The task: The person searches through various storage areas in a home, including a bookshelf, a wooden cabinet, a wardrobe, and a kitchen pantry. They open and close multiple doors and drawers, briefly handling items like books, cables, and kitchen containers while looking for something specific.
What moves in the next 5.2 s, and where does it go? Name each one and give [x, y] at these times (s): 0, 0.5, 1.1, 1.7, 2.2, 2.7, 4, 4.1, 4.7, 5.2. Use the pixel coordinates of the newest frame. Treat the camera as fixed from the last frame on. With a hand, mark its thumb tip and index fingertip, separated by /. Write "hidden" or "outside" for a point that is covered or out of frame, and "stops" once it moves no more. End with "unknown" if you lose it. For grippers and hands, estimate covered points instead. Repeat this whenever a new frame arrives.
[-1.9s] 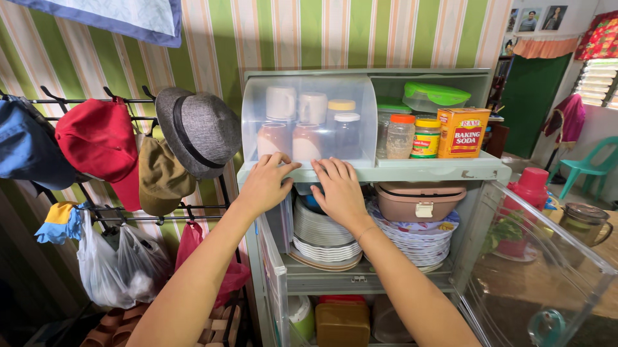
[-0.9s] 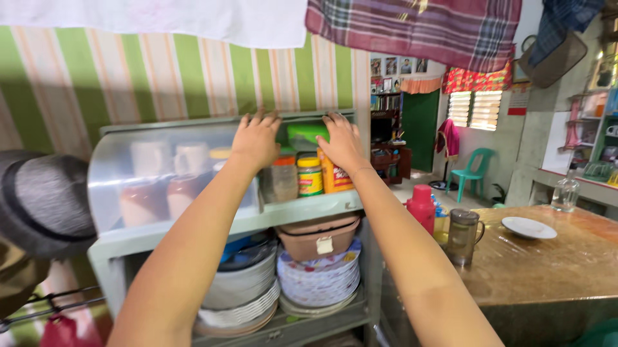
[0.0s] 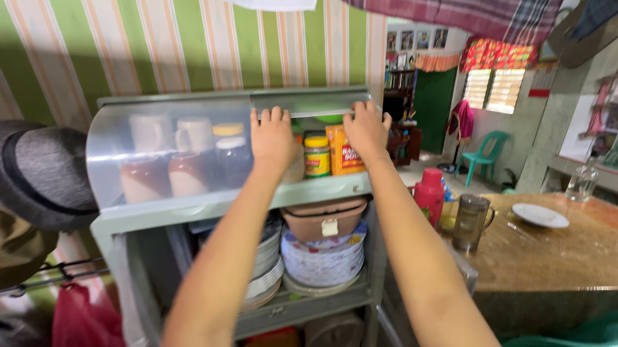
translucent roll-top lid: [312, 103] [323, 140] [324, 157] stops
clear cabinet door with sticker: hidden hidden hidden [179, 310] [209, 277] [212, 271] [225, 293] stops
tall clear cabinet door: [454, 270] [454, 270] [454, 270] [454, 270] [454, 270] [454, 270] [359, 278] [342, 268] [346, 247] [324, 284]
left hand: [295, 138]/[285, 113] [309, 219]/[294, 184] outside/[200, 316] outside [268, 338]/[268, 297] [261, 329]/[265, 292] outside/[359, 327] [300, 335]/[324, 308] [251, 320]/[269, 286] outside
right hand: [348, 115]/[353, 109] [347, 195]/[364, 174] outside/[241, 318] outside [273, 331]/[272, 288] [275, 328]/[273, 287] outside/[359, 344] outside/[329, 331] [287, 336]/[293, 295] outside

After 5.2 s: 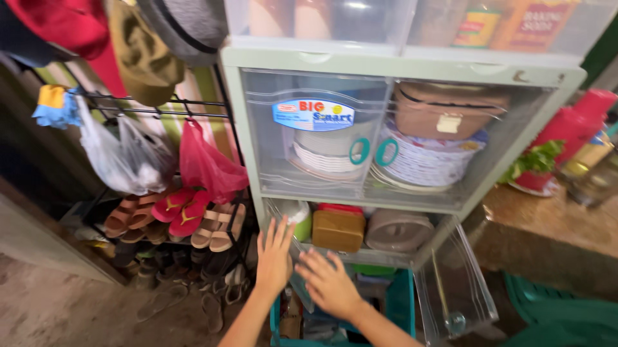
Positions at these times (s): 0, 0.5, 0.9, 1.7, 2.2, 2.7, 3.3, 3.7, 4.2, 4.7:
short clear cabinet door: [292, 260] [300, 244] [307, 230] [303, 222] stops
short clear cabinet door: [454, 284] [454, 284] [454, 284] [454, 284] [444, 268] [403, 256] [406, 232] [405, 231] [405, 238] [381, 256]
teal cabinet door: [275, 323] [275, 323] [275, 323] [275, 323] [275, 323] [275, 323] [275, 323] [275, 323] [275, 323] [280, 299]
left hand: [283, 254]/[292, 222] [292, 281]/[301, 249] [300, 270]/[314, 241] [353, 276]/[372, 251] outside/[478, 338] [373, 297]/[388, 282] [306, 286]/[314, 272] [307, 287]/[317, 270] [330, 268]/[340, 248] [284, 283]/[283, 270]
right hand: [310, 286]/[298, 265] [316, 292]/[306, 271] [336, 273]/[327, 250] [380, 278]/[388, 255] [426, 336]/[433, 328] [366, 302]/[375, 289] [342, 265]/[356, 237] [359, 228]/[363, 203] [340, 245]/[344, 225] [291, 294]/[286, 277]

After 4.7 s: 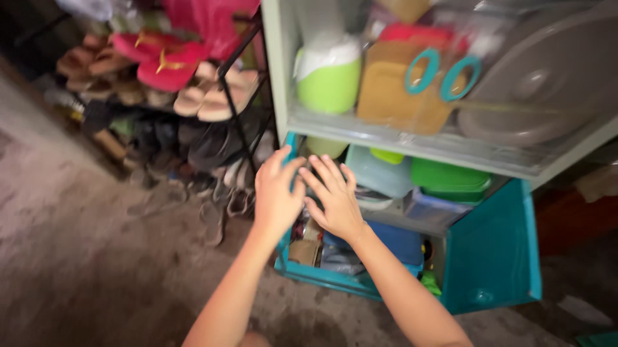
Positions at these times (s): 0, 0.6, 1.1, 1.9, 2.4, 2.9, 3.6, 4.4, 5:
teal cabinet door: [288, 183] [315, 195] [328, 169] [329, 167] [329, 167] [330, 173] [331, 168] stops
teal cabinet door: [492, 249] [492, 249] [492, 249] [499, 250] [458, 231] [441, 196] [441, 197] [444, 193] [444, 193]
teal plastic drawer: [348, 284] [348, 284] [348, 284] [348, 284] [348, 284] [348, 284] [348, 284] [354, 283] [358, 266]
left hand: [299, 182]/[299, 163] [312, 197]/[313, 175] [345, 186]/[355, 156] [493, 286]/[533, 274] [427, 240]/[451, 237] [354, 215]/[370, 199] [357, 217]/[365, 192] [333, 284]/[339, 274] [335, 267]/[340, 255]
right hand: [308, 200]/[303, 171] [328, 208]/[328, 202] [375, 188]/[375, 156] [514, 301]/[571, 306] [418, 259]/[442, 243] [384, 214]/[396, 184] [377, 225]/[386, 203] [368, 288]/[361, 293] [371, 268]/[364, 279]

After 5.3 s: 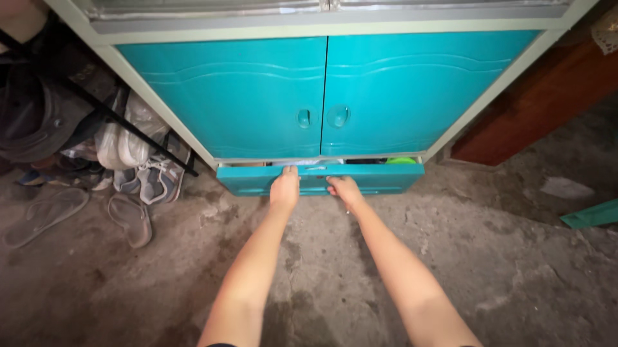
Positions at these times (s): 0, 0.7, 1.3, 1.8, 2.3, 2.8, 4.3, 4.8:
left hand: [297, 178]/[293, 174] [293, 199]/[299, 180] [263, 158]/[271, 142] [389, 78]/[404, 53] outside unknown
right hand: [331, 176]/[330, 181] [314, 181]/[316, 172] [327, 144]/[327, 102] [528, 101]/[556, 9] unknown

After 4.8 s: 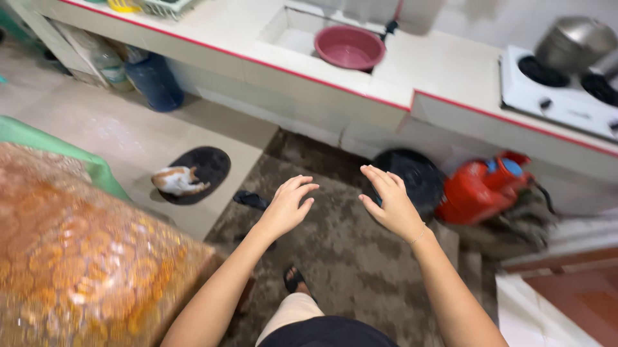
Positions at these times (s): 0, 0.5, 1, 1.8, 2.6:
left hand: [311, 201]/[316, 187] [260, 127]/[262, 117] [218, 84]/[217, 76] [115, 55]/[113, 49] outside
right hand: [361, 199]/[362, 170] [300, 119]/[296, 96] [247, 62]/[235, 45] [154, 27]/[140, 11] outside

